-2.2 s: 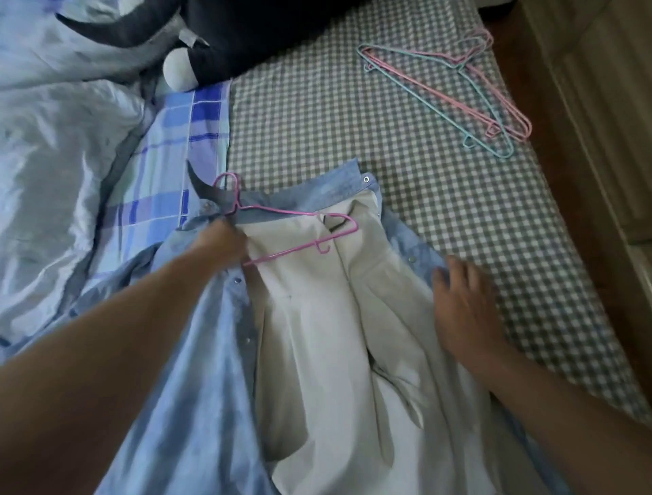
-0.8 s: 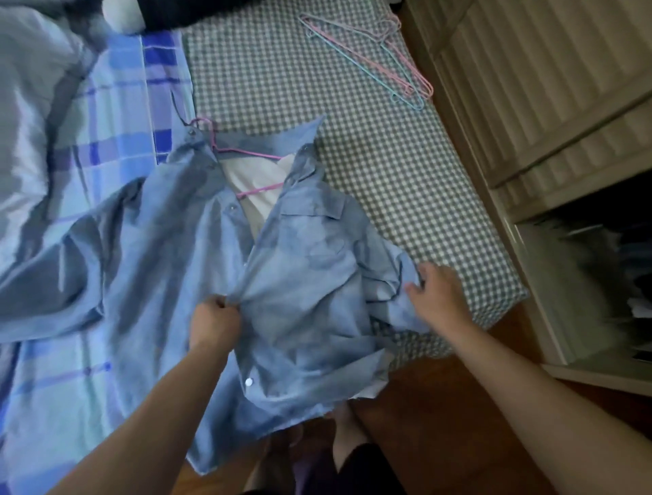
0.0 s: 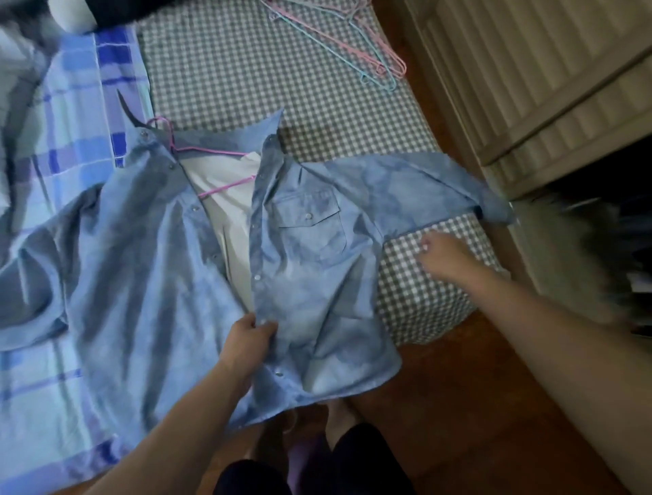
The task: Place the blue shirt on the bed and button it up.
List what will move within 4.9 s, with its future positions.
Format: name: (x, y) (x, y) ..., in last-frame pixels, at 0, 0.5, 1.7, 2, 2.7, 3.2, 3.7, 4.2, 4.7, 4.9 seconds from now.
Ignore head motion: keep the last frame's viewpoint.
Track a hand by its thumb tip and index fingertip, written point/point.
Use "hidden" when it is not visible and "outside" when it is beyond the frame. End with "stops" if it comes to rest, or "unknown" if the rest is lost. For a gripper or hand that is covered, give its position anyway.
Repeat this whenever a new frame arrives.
blue button-up shirt: (239, 270) (233, 275) (237, 272) (236, 274) (243, 274) (242, 267) (240, 302) (244, 310) (229, 269) (228, 267)
magenta plastic hanger: (192, 159) (192, 159) (192, 159) (192, 159) (192, 159) (192, 159) (192, 159) (222, 266) (194, 122) (197, 157)
left hand: (279, 321)/(277, 329) (259, 349)/(266, 351) (256, 337)/(248, 338) (190, 392)/(192, 383) (195, 197)/(179, 176) (128, 156)/(122, 176) (112, 213)/(116, 215) (182, 284)/(188, 273) (162, 109)/(158, 106) (154, 156)/(126, 133)
right hand: (420, 253)/(427, 239) (391, 341)/(370, 338) (251, 329)/(257, 297) (280, 316)/(279, 285) (270, 155)/(281, 148) (286, 126)/(288, 136) (330, 167)/(324, 155) (309, 178)/(301, 165) (226, 111)/(229, 79) (249, 150)/(256, 121)

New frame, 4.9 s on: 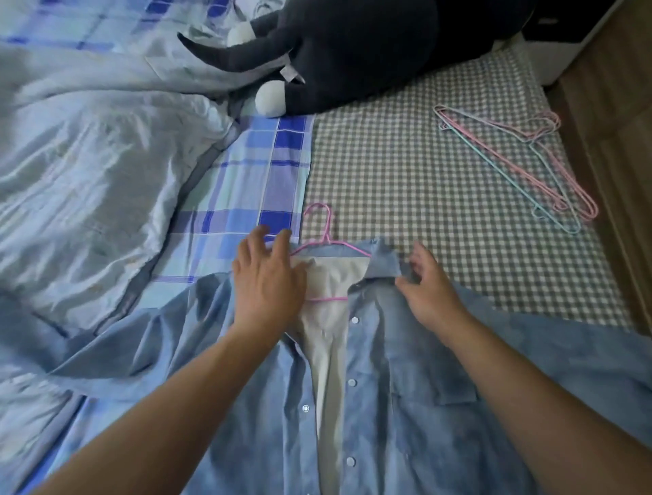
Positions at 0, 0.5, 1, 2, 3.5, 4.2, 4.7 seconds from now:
blue button-up shirt: (331, 418) (330, 417) (330, 423) (327, 464) (348, 386) (344, 385) (350, 373)
left hand: (298, 264)/(282, 235) (326, 315)/(331, 304) (250, 427)/(225, 390) outside (312, 324)/(305, 321) (318, 311)/(327, 310) (346, 302)/(338, 300)
right hand: (394, 278)/(408, 245) (337, 287)/(357, 279) (340, 363)/(365, 336) outside (359, 309)/(364, 301) (362, 319)/(362, 329) (358, 327)/(350, 304)

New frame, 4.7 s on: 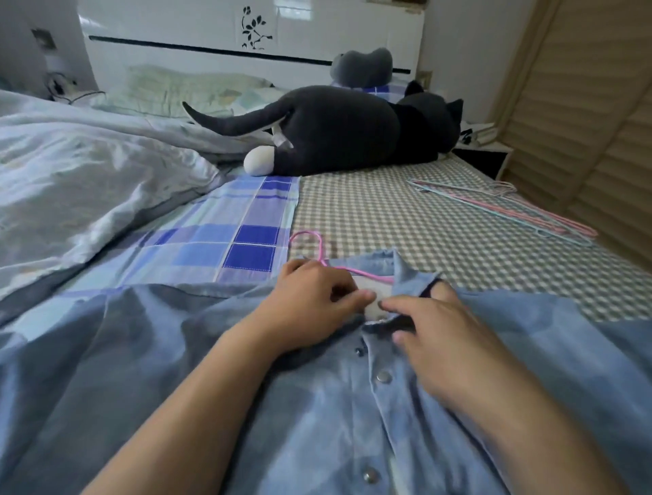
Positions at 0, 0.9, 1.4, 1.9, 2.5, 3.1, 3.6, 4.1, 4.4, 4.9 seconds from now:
blue button-up shirt: (387, 424) (373, 424) (379, 419) (385, 412) (377, 402) (379, 409) (375, 397) (382, 387) (377, 390) (377, 392)
left hand: (366, 285)/(349, 302) (343, 277)/(318, 280) (343, 285)/(340, 290) (358, 288)/(347, 306) (340, 275)/(345, 281) (352, 284)/(346, 286) (290, 257)/(287, 261) (310, 261)/(306, 259) (285, 263)/(284, 266) (333, 262)/(338, 250)
right hand: (391, 316)/(373, 284) (395, 287)/(376, 294) (368, 311)/(366, 315) (359, 285)/(362, 285) (345, 266)/(349, 270) (341, 265)/(348, 266) (398, 231)/(397, 245) (357, 266)/(376, 265) (408, 248)/(400, 265) (376, 262)/(389, 279)

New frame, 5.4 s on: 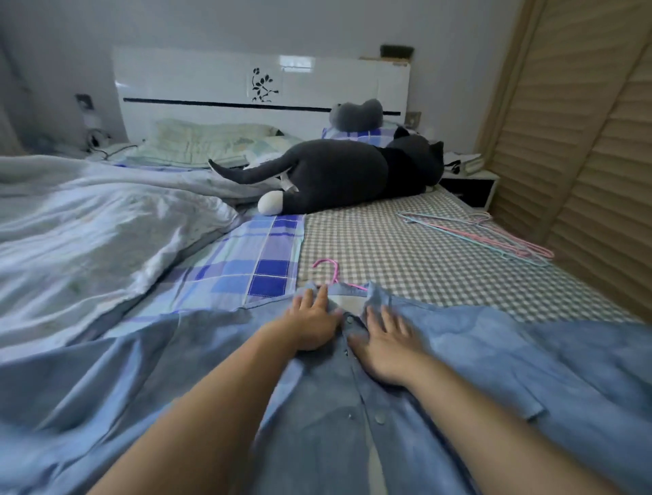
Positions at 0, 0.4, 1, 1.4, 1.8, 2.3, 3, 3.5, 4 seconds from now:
blue button-up shirt: (365, 418) outside (385, 493) (382, 452) (380, 459) (381, 462) (381, 462) (384, 463) outside
left hand: (337, 309)/(320, 287) outside/(335, 486) (331, 455)/(341, 429) (348, 355)/(328, 349) (344, 358)/(339, 370) (348, 359)/(345, 372) (339, 366)/(341, 372) (332, 373)/(338, 386) outside
right hand: (346, 330)/(369, 303) (351, 424)/(372, 371) (358, 354)/(359, 360) (361, 354)/(363, 363) (355, 353)/(357, 363) (354, 357)/(352, 364) (349, 361)/(347, 365) (350, 375)/(346, 380) outside/(403, 491)

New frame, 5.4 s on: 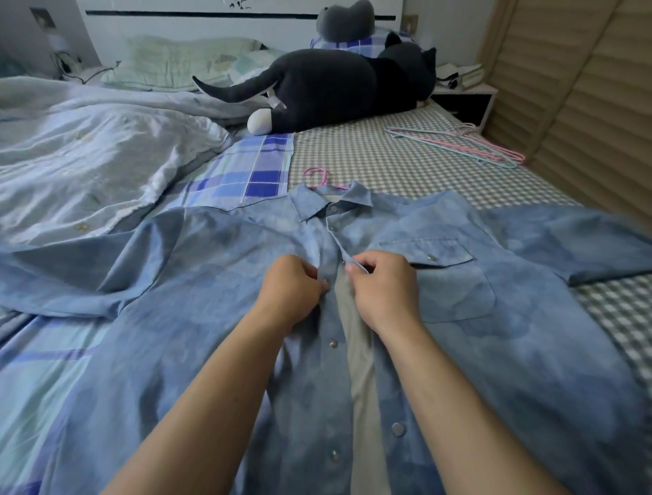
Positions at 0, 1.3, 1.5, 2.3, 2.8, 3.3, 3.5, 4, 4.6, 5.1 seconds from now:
blue button-up shirt: (354, 327) (352, 331) (353, 333) (354, 342) (356, 345) (360, 340) (356, 342) (360, 345) (357, 343) (337, 343)
left hand: (324, 283)/(314, 291) (324, 285)/(327, 295) (335, 281)/(328, 280) (332, 337)/(326, 327) (332, 333)/(325, 327) (330, 341)/(329, 335) (319, 347)/(316, 354) (341, 349)/(317, 359) (326, 342)/(310, 350) (329, 354)/(331, 356)
right hand: (353, 263)/(349, 273) (335, 291)/(341, 300) (395, 283)/(413, 269) (434, 286)/(419, 280) (425, 277)/(422, 275) (426, 297)/(421, 293) (421, 290)/(416, 313) (399, 351)/(381, 335) (388, 307)/(398, 329) (342, 340)/(339, 346)

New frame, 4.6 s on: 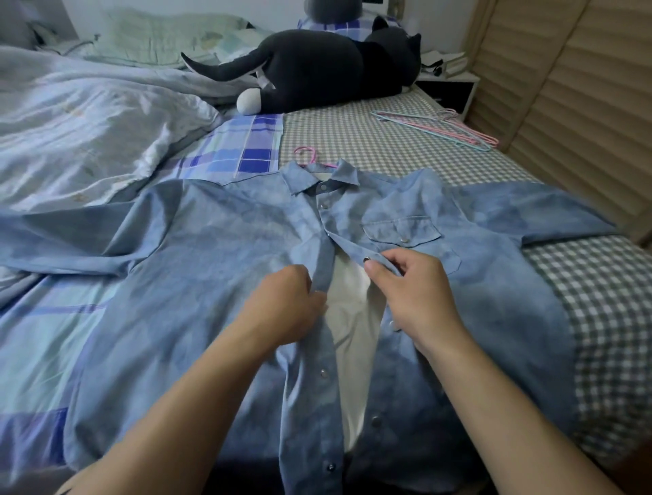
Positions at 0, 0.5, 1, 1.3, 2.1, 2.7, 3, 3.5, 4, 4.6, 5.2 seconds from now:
blue button-up shirt: (344, 291) (327, 292) (326, 292) (326, 290) (343, 308) (343, 323) (341, 326) (336, 327) (332, 324) (333, 320) (347, 342)
left hand: (318, 293)/(303, 298) (320, 302)/(322, 302) (323, 303)/(327, 303) (324, 301)/(326, 297) (305, 378)/(321, 375) (345, 386)/(322, 400) (344, 382)/(328, 391) (328, 400)/(329, 403) (332, 394)/(339, 395) (330, 394)/(337, 394) outside/(325, 483)
right hand: (371, 260)/(379, 278) (331, 290)/(328, 295) (331, 301)/(328, 304) (333, 298)/(334, 309) (383, 362)/(381, 345) (363, 393)/(368, 387) (362, 416)/(359, 400) (365, 384)/(357, 380) (348, 391)/(343, 389) (355, 413)/(341, 381) outside

